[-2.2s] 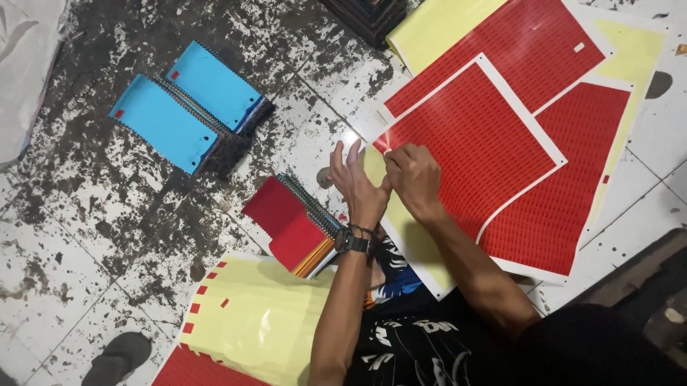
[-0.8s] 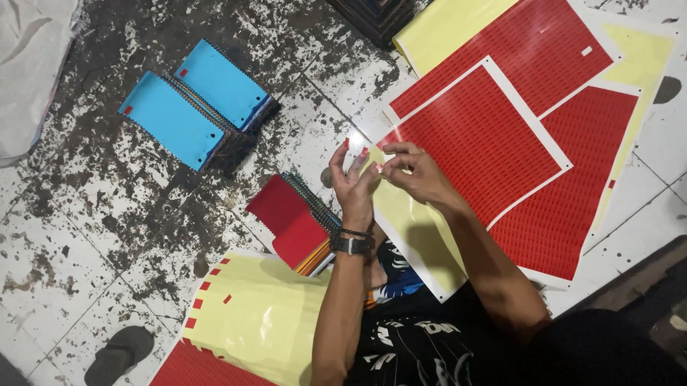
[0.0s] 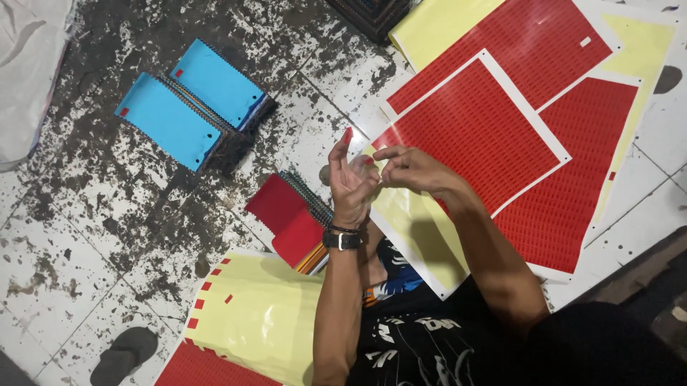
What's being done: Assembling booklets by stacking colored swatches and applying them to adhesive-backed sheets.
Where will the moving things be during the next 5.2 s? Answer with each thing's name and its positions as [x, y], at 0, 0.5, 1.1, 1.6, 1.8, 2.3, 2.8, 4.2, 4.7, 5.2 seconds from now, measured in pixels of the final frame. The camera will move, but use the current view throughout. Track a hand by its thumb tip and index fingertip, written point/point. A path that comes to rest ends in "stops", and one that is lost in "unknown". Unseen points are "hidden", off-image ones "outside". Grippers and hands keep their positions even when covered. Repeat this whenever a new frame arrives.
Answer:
left hand: [380, 180]/[346, 141] [375, 187]/[348, 139] [354, 165]/[329, 137] [341, 158]/[326, 145] [341, 159]/[331, 145] [348, 161]/[340, 146] [347, 162]/[341, 148] [360, 164]/[339, 143] [329, 154]/[316, 143] [342, 163]/[319, 152]
right hand: [388, 176]/[380, 179] [392, 183]/[385, 188] [383, 175]/[377, 156] [386, 180]/[361, 174] [369, 187]/[369, 178] [354, 182]/[348, 178] [347, 186]/[349, 181] [386, 154]/[391, 150] [359, 184]/[360, 180] [384, 151]/[392, 141]

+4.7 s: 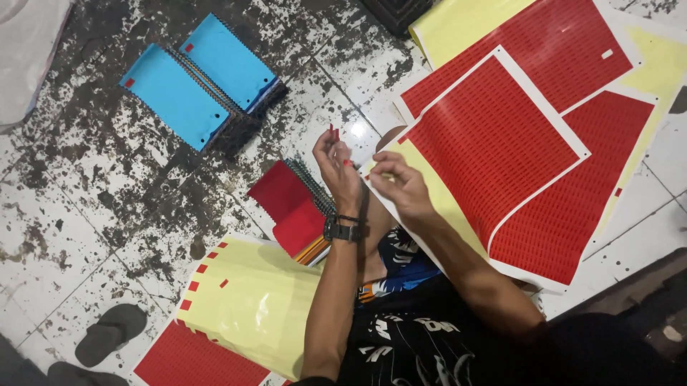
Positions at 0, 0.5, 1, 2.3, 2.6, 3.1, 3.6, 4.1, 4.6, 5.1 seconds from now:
multicolored fabric swatch stack: [293, 211] [293, 211] [293, 211] [293, 217] [297, 216] [301, 213] [313, 212] [312, 212] [306, 213] [306, 212]
left hand: [342, 144]/[329, 132] [354, 155]/[331, 141] [325, 154]/[312, 145] [226, 226]/[246, 212] [258, 218]/[251, 213] [264, 214]/[253, 203] [269, 207]/[266, 203] [267, 211]/[263, 196] [255, 216]/[234, 199] [262, 218]/[248, 194]
right hand: [371, 178]/[372, 174] [398, 146]/[406, 137] [380, 158]/[386, 154] [270, 206]/[269, 205] [263, 200]/[263, 196] [270, 200]/[270, 199] [272, 190]/[272, 190] [274, 191]/[275, 182] [263, 187]/[268, 187] [270, 200]/[269, 196]

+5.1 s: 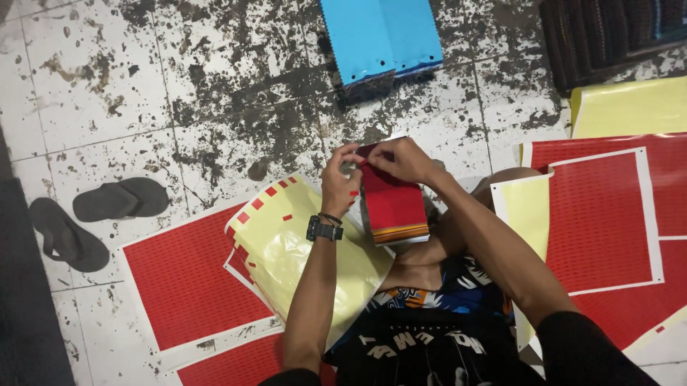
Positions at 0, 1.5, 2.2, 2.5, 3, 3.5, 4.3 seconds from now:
left hand: [356, 175]/[359, 147] [352, 168]/[358, 148] [348, 168]/[356, 145] [349, 167]/[357, 146] [356, 173]/[361, 161] [355, 173]/[362, 157] [342, 174]/[346, 148]
right hand: [372, 163]/[371, 159] [376, 144]/[378, 147] [372, 165]/[370, 163] [370, 167]/[369, 165] [372, 159]/[374, 160] [371, 155]/[377, 159] [373, 146]/[377, 151]

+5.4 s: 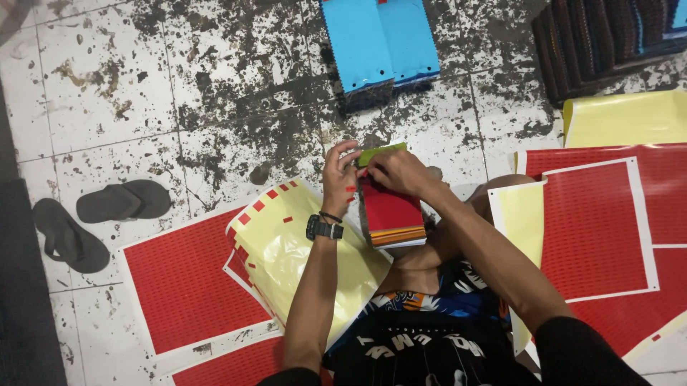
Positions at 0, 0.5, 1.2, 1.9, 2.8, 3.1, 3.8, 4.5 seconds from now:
left hand: [351, 171]/[356, 143] [348, 168]/[349, 143] [354, 177]/[361, 165] [357, 178]/[364, 159] [359, 151]/[355, 142] [359, 145]/[353, 139] [340, 154]/[339, 148] [359, 173]/[362, 165]
right hand: [370, 173]/[372, 171] [368, 167]/[365, 165] [371, 163]/[371, 161] [370, 164]/[377, 161] [370, 171]/[365, 166] [369, 164]/[365, 169] [378, 160]/[374, 162] [374, 157]/[371, 158]

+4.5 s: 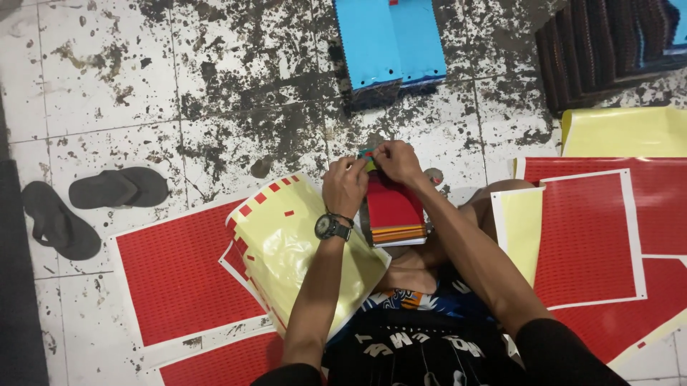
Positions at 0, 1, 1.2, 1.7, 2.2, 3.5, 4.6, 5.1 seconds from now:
left hand: [361, 170]/[365, 162] [352, 167]/[363, 159] [350, 162]/[358, 154] [366, 141]/[368, 138] [366, 142]/[364, 138] [364, 172]/[371, 160] [354, 139]/[355, 134] [366, 168]/[362, 160]
right hand: [376, 156]/[373, 157] [383, 148]/[387, 152] [382, 156]/[388, 157] [380, 175]/[377, 173] [379, 176]/[377, 174] [385, 156]/[383, 146] [381, 176]/[378, 178] [374, 158]/[376, 160]

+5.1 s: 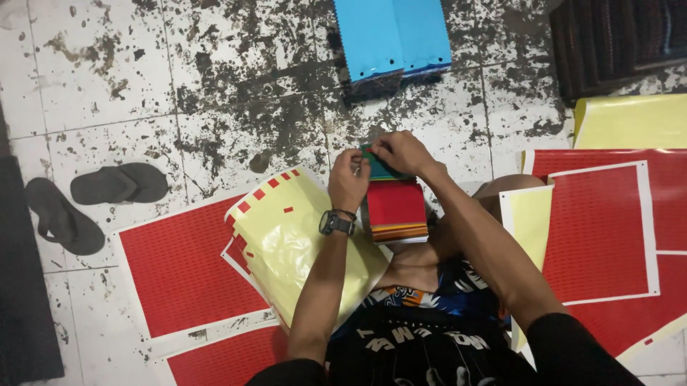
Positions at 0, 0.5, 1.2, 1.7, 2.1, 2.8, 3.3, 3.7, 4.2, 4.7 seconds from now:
left hand: [365, 162]/[361, 154] [365, 164]/[370, 151] [365, 173]/[372, 164] [361, 163]/[365, 157] [360, 160]/[365, 155] [371, 170]/[369, 159] [370, 169]/[370, 157] [368, 169]/[369, 158] [374, 177]/[367, 163] [341, 205]/[346, 199]
right hand: [374, 151]/[377, 153] [377, 153]/[386, 142] [391, 176]/[392, 167] [399, 179]/[372, 143] [392, 169]/[379, 140] [404, 210]/[394, 203] [384, 244]/[391, 224] [387, 243]/[389, 224] [391, 238]/[392, 219] [386, 224]/[385, 208]

